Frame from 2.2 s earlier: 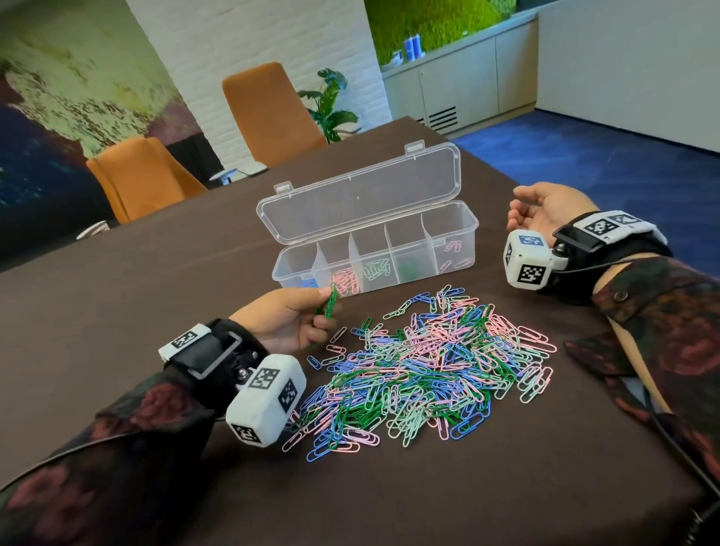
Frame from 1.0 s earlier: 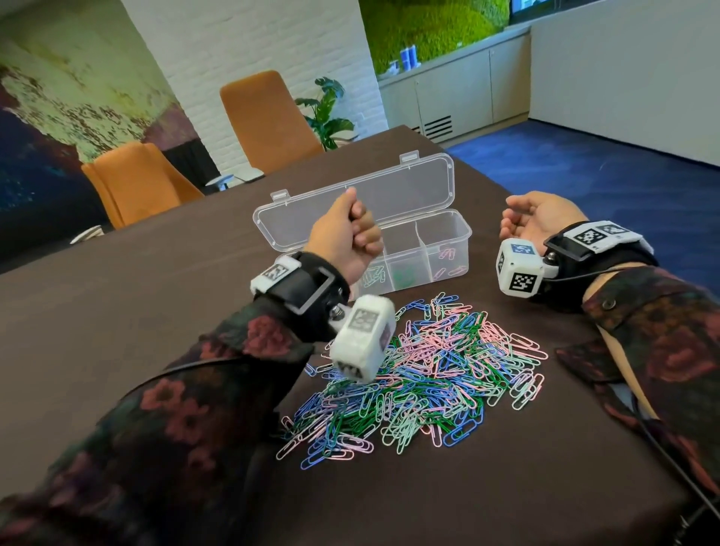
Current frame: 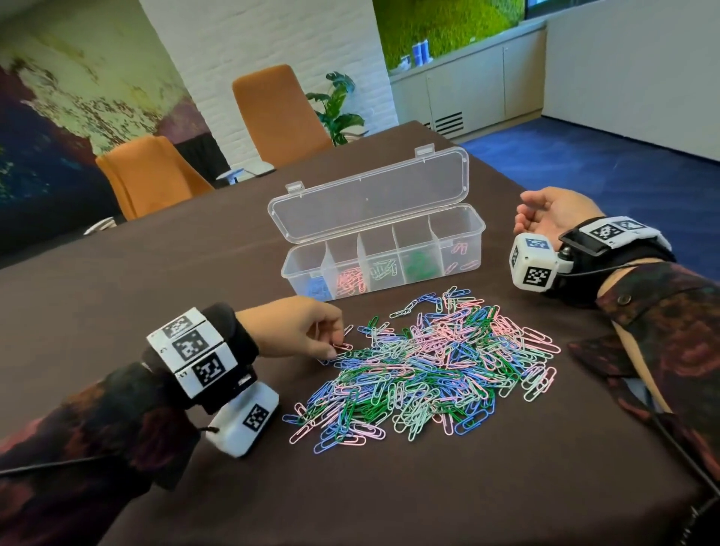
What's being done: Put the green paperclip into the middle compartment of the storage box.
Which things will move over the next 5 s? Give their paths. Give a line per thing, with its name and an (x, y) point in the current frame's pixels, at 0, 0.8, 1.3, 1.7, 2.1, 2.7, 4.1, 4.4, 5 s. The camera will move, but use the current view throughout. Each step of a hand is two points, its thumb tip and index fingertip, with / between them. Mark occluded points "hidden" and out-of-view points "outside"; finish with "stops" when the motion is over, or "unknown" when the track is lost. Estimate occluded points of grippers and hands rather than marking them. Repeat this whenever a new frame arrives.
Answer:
dark green paperclip: (372, 323) (380, 321) (393, 258) hidden hidden hidden hidden hidden hidden
small bunch of green and blue paperclips: hidden hidden hidden hidden hidden (422, 342) (375, 293) (396, 308) (411, 313)
left hand: (336, 355)/(339, 345) (377, 320)/(372, 317) (393, 258)/(383, 263) (401, 237)/(403, 238) (373, 379)/(383, 346) (426, 360)/(424, 338) (377, 309)/(395, 306) (390, 312)/(422, 310) (400, 309)/(434, 303)

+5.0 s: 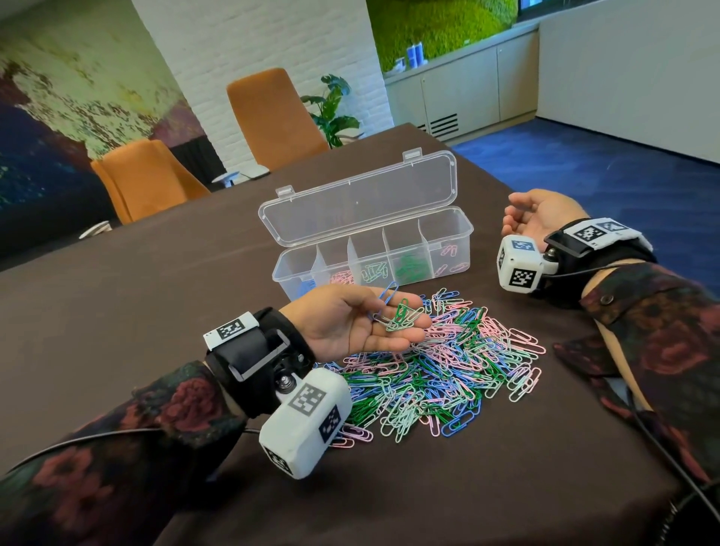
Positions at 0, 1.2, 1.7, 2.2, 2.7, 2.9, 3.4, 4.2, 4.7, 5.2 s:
small bunch of green and blue paperclips: (398, 315) (394, 301) (378, 318) (345, 282) (346, 252) hidden hidden hidden hidden hidden
light green paperclip: hidden hidden hidden hidden hidden hidden (357, 321) (356, 325) (347, 330) (332, 327)
left hand: (387, 312)/(421, 305) (385, 310)/(407, 289) (369, 307)/(385, 283) (354, 266)/(368, 251) (331, 211)/(343, 213) (325, 199)/(334, 201) (366, 294)/(393, 288) (355, 334)/(361, 317) (346, 332)/(350, 320) (336, 325)/(332, 322)

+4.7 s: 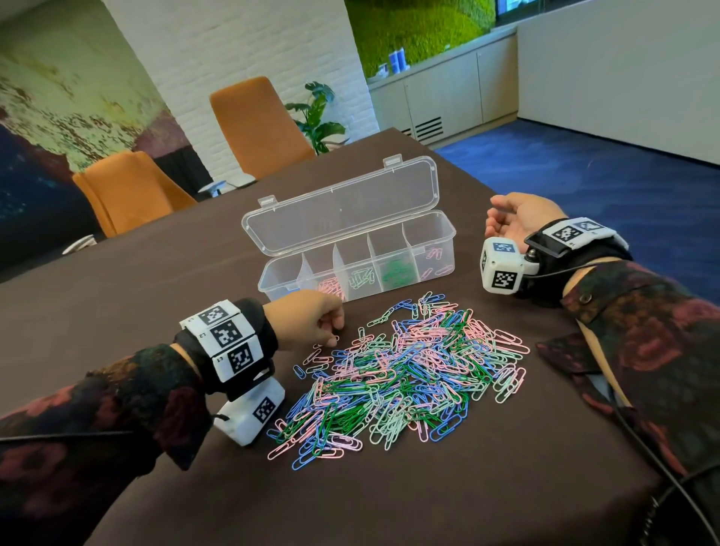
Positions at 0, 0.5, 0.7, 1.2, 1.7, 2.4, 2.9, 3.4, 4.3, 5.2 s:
light green paperclip: (335, 338) (320, 336) (318, 345) (303, 344) (288, 342) (298, 342) (333, 336) (370, 329) (361, 317) (357, 313)
left hand: (334, 340)/(338, 327) (325, 334)/(320, 331) (320, 348)/(319, 334) (313, 337)/(310, 326) (295, 339)/(292, 335) (295, 344)/(294, 339) (355, 329)/(367, 320) (364, 329)/(361, 323) (362, 326)/(364, 320) (355, 315)/(348, 311)

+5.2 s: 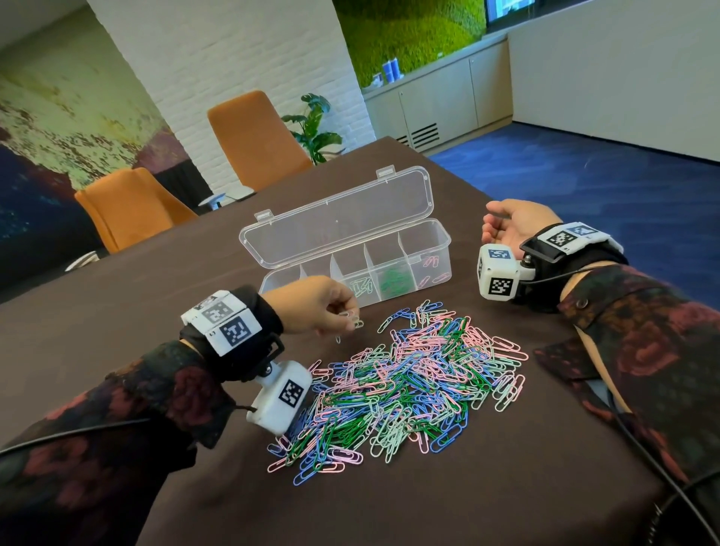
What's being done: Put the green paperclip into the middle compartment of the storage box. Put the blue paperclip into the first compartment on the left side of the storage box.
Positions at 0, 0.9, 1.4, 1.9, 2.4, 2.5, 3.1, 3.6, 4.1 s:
light green paperclip: (384, 325) (384, 325) (391, 323) (379, 350) (377, 317) (370, 304) hidden hidden hidden
left hand: (353, 326)/(347, 322) (370, 272)/(370, 276) (389, 327)/(380, 323) (380, 352)/(373, 346) (377, 333)/(370, 327) (373, 320)/(362, 312) (324, 238)/(321, 235) (227, 293)/(235, 294) (246, 294)/(254, 300)
right hand: (485, 210)/(485, 213) (484, 210)/(484, 214) (485, 210)/(483, 214) (485, 210)/(483, 214) (486, 210)/(485, 214) (485, 210)/(485, 214) (487, 209)/(487, 213) (485, 197)/(485, 202) (331, 333)/(318, 332)

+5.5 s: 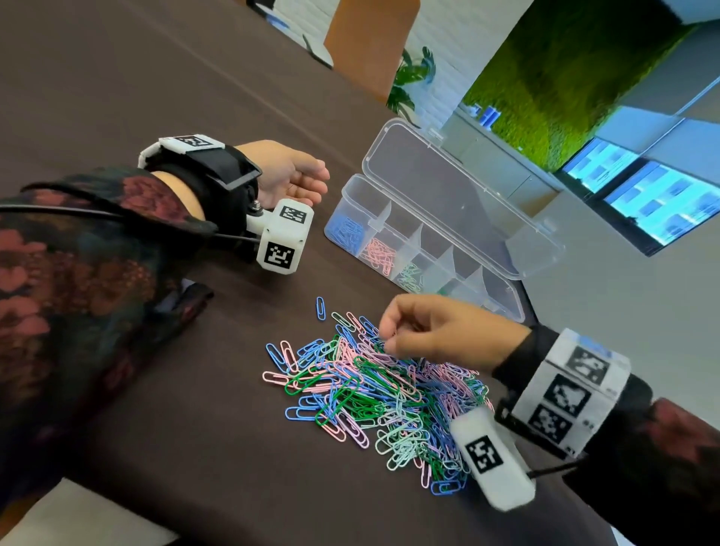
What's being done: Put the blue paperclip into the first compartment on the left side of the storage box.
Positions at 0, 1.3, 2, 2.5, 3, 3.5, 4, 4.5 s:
pink paperclip: hidden hidden (398, 333) (471, 293) (488, 327) hidden hidden hidden
right hand: (377, 354)/(385, 341) (386, 336)/(391, 337) (398, 338)/(403, 340) (467, 301)/(452, 281) (485, 330)/(475, 312) (597, 260)/(557, 275) (438, 323)/(429, 314) (310, 307)/(325, 312)

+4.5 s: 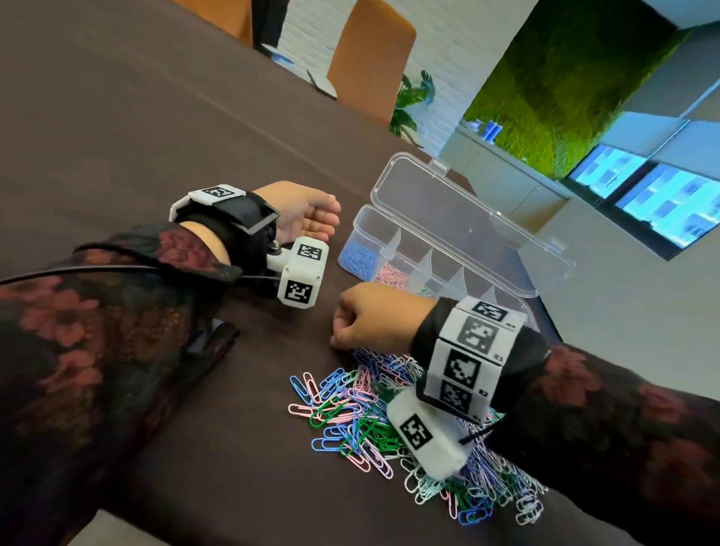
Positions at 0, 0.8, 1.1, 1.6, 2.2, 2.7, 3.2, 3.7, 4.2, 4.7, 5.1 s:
blue paperclip: (334, 341) hidden hidden hidden hidden (416, 328) (420, 333) (425, 338) (430, 343) (450, 297) (387, 228)
right hand: (327, 336)/(342, 341) (362, 364)/(364, 353) (392, 310)/(380, 305) (370, 370)/(376, 361) (391, 368)/(401, 362) (412, 312)/(403, 316) (401, 331)/(414, 330) (390, 357)/(399, 359) (416, 334)/(430, 327) (460, 256)/(432, 264) (455, 174)/(423, 199)

